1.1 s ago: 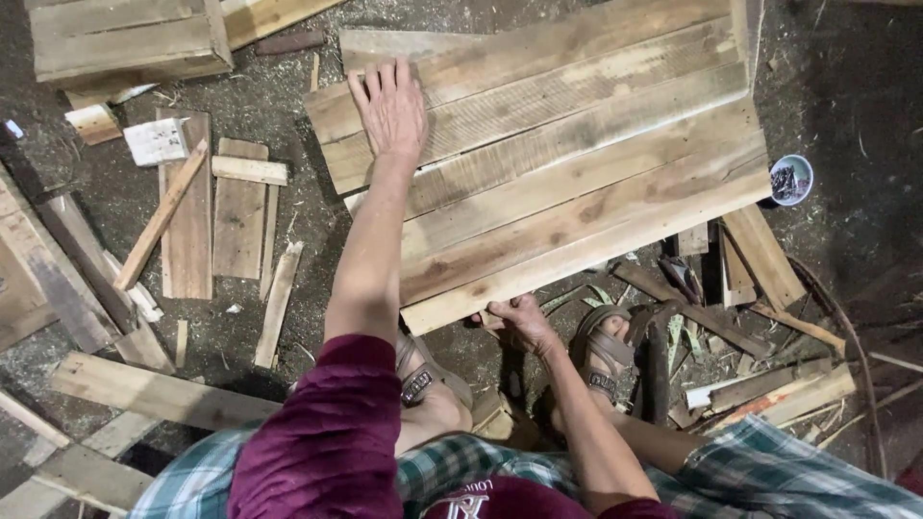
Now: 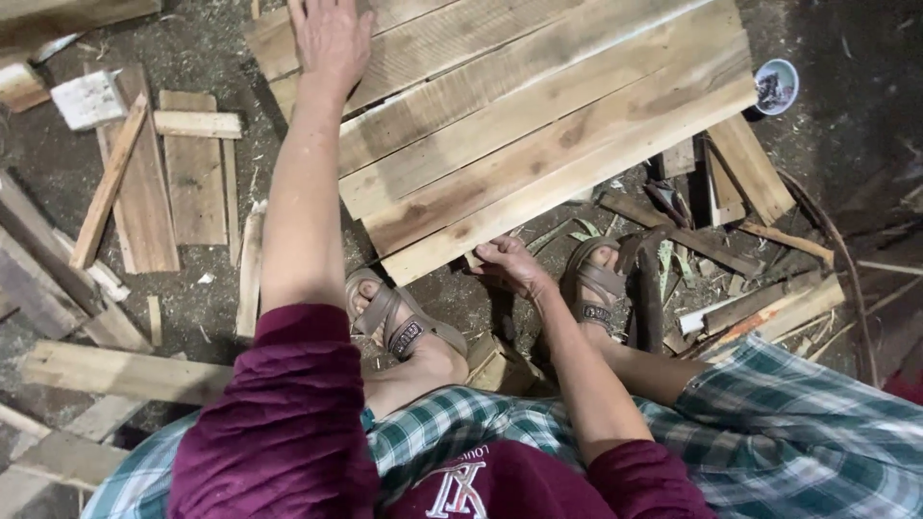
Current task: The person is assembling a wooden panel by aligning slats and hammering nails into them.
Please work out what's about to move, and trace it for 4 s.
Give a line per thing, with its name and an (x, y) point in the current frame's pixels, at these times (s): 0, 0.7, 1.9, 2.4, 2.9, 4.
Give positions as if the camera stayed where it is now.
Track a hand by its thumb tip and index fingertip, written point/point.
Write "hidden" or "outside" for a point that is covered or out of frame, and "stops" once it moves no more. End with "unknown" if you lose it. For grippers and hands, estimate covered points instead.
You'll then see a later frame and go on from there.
hammer with dark handle: (649, 285) (649, 285) (649, 285) (649, 285) (649, 285) (597, 239)
right hand: (478, 251)/(476, 251) (475, 254)/(477, 249) (461, 257)/(466, 261) (456, 256)/(476, 271) (645, 218)/(614, 187) (580, 290)/(599, 286)

